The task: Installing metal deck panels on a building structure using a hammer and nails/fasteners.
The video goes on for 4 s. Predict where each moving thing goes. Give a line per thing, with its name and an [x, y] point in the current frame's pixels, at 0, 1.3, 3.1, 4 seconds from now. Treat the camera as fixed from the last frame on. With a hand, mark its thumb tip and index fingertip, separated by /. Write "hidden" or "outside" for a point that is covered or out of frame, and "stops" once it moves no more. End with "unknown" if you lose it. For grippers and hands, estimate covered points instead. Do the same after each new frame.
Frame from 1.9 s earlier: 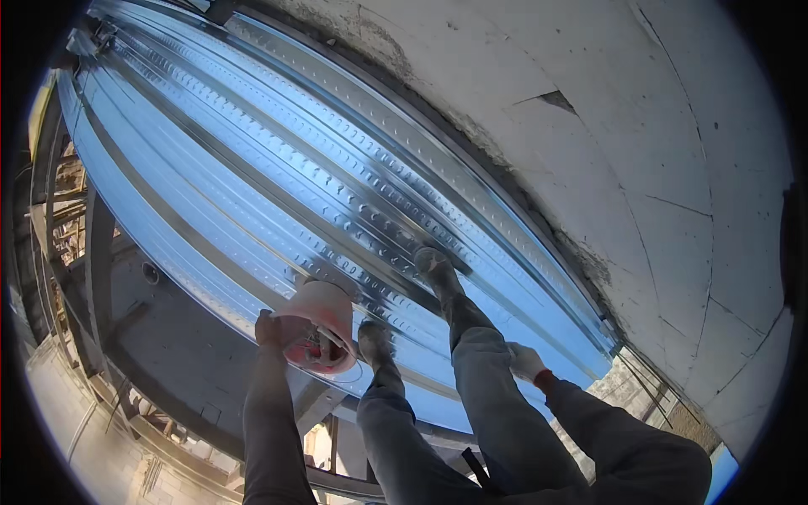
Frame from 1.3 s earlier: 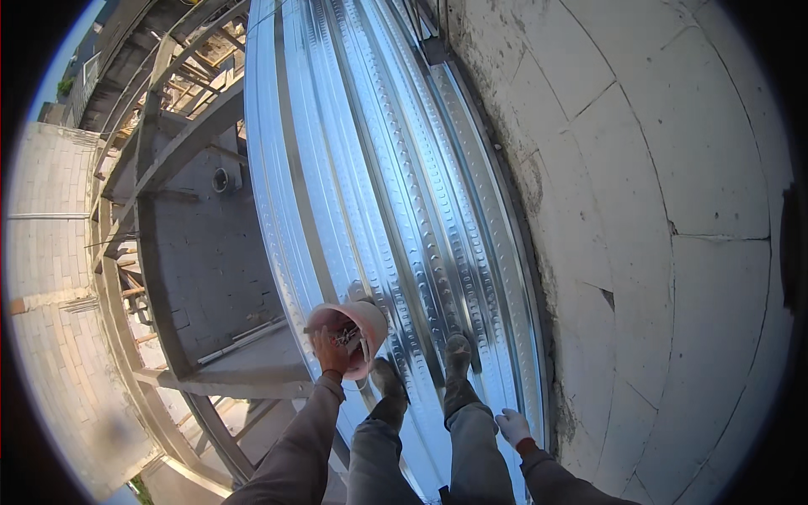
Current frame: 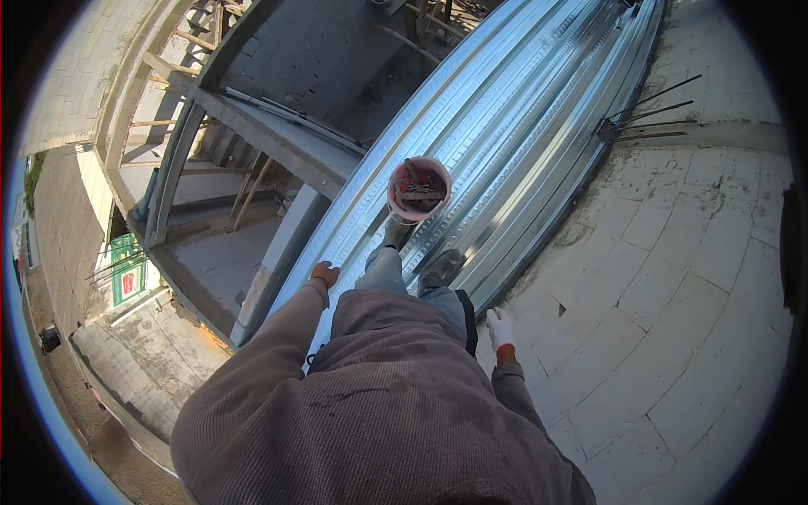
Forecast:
left hand: [339, 269]/[331, 264] [348, 252]/[348, 242] [349, 217]/[351, 214] [352, 233]/[352, 234]
right hand: [489, 311]/[494, 307] [503, 316]/[501, 316] [479, 317]/[471, 317] [482, 316]/[478, 315]

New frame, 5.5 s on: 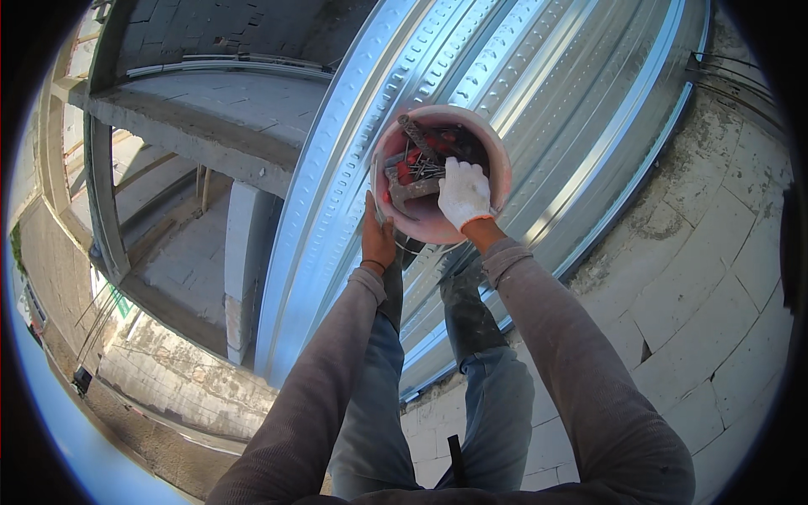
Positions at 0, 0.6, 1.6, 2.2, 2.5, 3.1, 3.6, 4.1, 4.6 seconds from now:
pink plastic bucket: [441, 174] [446, 173] [457, 170] stops
claw hammer with dark metal handle: [420, 141] [423, 138] [467, 199] [464, 200] [465, 200] [455, 196] [459, 193] [464, 196] [453, 205]
rusty claw hammer with wooden handle: [414, 189] [414, 189] [484, 183] [468, 190] [472, 185] [467, 181] [473, 180] [474, 178] [466, 185]
left hand: [389, 218]/[370, 190] [374, 179]/[369, 167] [436, 231]/[434, 213] [414, 207]/[409, 195] [407, 174]/[408, 167] [411, 163]/[407, 158] [420, 167]/[420, 161] [465, 160]/[472, 148] [428, 191]/[424, 190]
right hand: [445, 180]/[453, 169] [436, 147]/[441, 143] [463, 197]/[464, 194] [475, 215]/[469, 203] [474, 213]/[470, 198] [461, 212]/[458, 200] [470, 212]/[465, 199] [472, 210]/[467, 197] [457, 221]/[458, 206]

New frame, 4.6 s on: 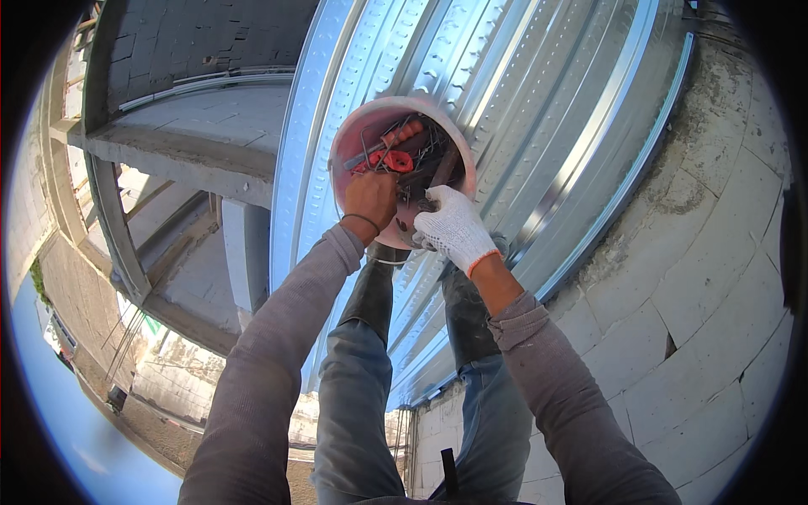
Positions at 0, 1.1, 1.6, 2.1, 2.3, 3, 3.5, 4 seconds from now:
pink plastic bucket: [403, 170] [403, 170] [423, 157] [412, 178] stops
claw hammer with dark metal handle: [427, 198] [401, 207] [414, 210] [419, 217] [406, 211] [512, 285] [501, 279] [503, 277]
rusty claw hammer with wooden handle: [443, 174] [425, 178] [452, 202] stops
left hand: [397, 187]/[394, 186] [344, 180]/[318, 164] [379, 212]/[374, 204] [350, 205]/[333, 183] [349, 224]/[330, 199] [392, 199]/[391, 193] [400, 173]/[382, 166] [419, 206]/[419, 188]
right hand: [425, 217]/[431, 200] [396, 217]/[398, 223] [396, 232]/[401, 237] [420, 261]/[428, 257] [415, 244]/[426, 244] [482, 307]/[483, 315] [477, 295]/[478, 303] [482, 290]/[482, 297]

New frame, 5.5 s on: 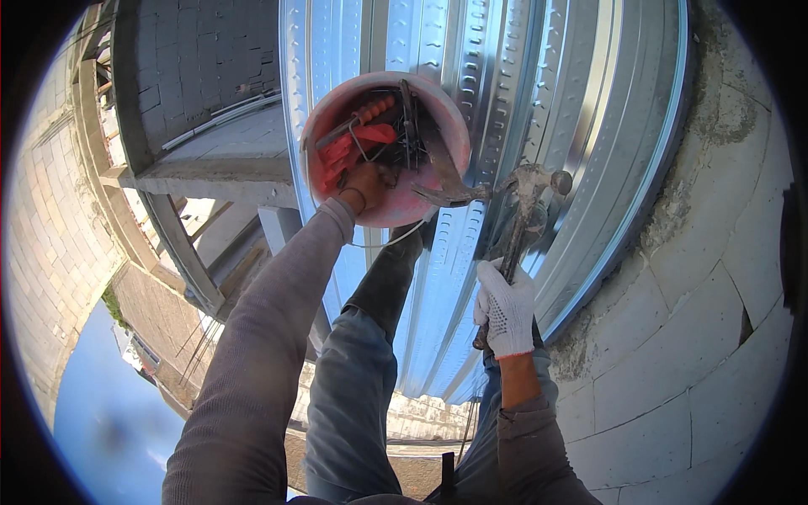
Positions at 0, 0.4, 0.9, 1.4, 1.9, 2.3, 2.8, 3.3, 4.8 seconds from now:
claw hammer with dark metal handle: [515, 246] [502, 240] [507, 239] [501, 239] [485, 239] [476, 238] [478, 240] [507, 238] [501, 234]
handful of nails: hidden hidden hidden [356, 180] [440, 275] [451, 267] [449, 267] [465, 260] [459, 259]
left hand: [393, 180]/[391, 179] [378, 144]/[370, 142] [391, 149]/[384, 135] [375, 182]/[376, 189] [443, 282]/[447, 291] [445, 262]/[444, 269] [382, 191]/[387, 190] [390, 143]/[375, 137] [369, 145]/[364, 143]
right hand: [486, 266]/[490, 275] [475, 265]/[479, 276] [478, 262]/[482, 271] [475, 261]/[477, 270] [456, 275]/[455, 270] [457, 273]/[460, 274] [463, 275]/[464, 280] [480, 273]/[479, 276] [474, 270]/[471, 273]

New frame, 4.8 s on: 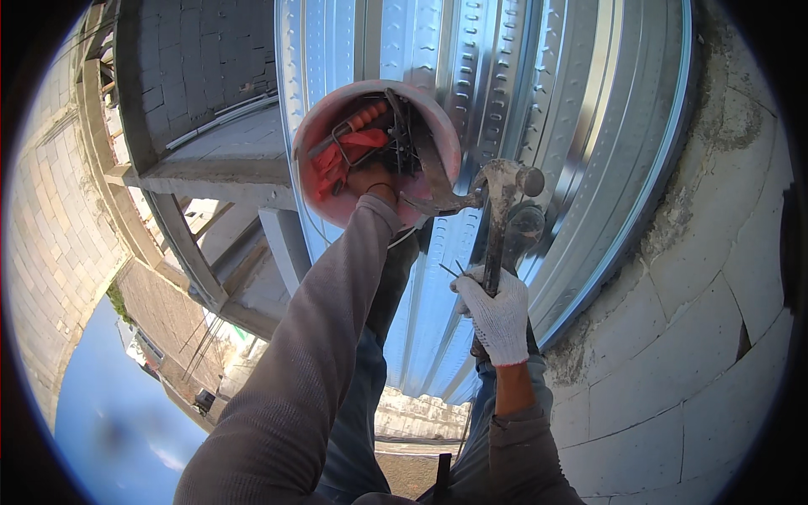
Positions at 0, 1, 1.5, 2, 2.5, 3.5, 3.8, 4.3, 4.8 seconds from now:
claw hammer with dark metal handle: [495, 246] [490, 308] hidden hidden hidden hidden hidden hidden hidden
handful of nails: [452, 270] [434, 340] outside hidden hidden hidden outside hidden outside
left hand: [371, 151]/[366, 149] [395, 330]/[412, 315] outside unknown
right hand: [466, 281]/[464, 284] [448, 365]/[443, 367] unknown

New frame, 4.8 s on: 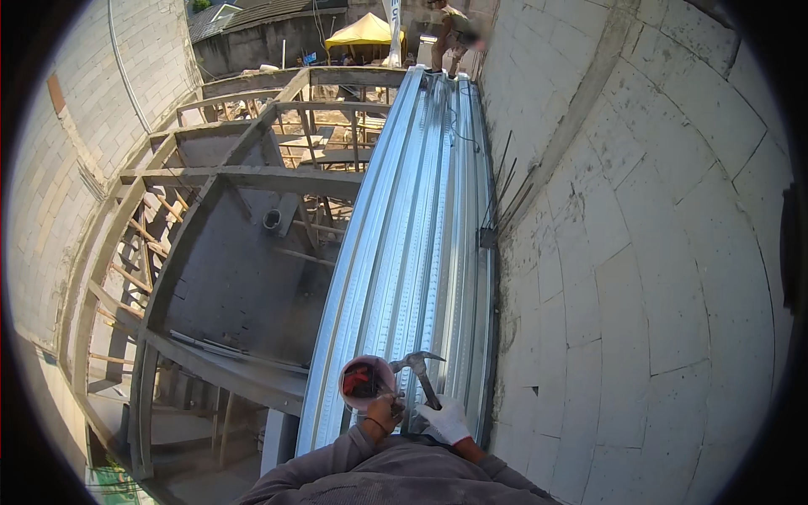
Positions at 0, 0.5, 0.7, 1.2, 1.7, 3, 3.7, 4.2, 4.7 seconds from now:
pink plastic bucket: [367, 383] [367, 383] [367, 383] [367, 383] [370, 379] [397, 377] [459, 397] stops
claw hammer with dark metal handle: [427, 385] [444, 406] [452, 412] [389, 406] [387, 402] [463, 429] [463, 429] [463, 429] hidden
handful of nails: [398, 403] [353, 415] [362, 414] hidden hidden hidden hidden hidden hidden
left hand: [397, 397]/[400, 397] [360, 415]/[355, 409] [366, 414]/[365, 409] [364, 403]/[362, 400] [373, 410]/[372, 405] [365, 393]/[365, 390] [434, 404]/[437, 402] [373, 404]/[374, 398] [307, 419]/[306, 418]
right hand: [423, 407]/[431, 409] [451, 411]/[455, 413] [446, 410]/[449, 412] [383, 396]/[387, 394] [381, 397]/[384, 394] [416, 399]/[417, 404] [468, 425]/[467, 426] [464, 431]/[467, 435] [467, 427]/[473, 428]

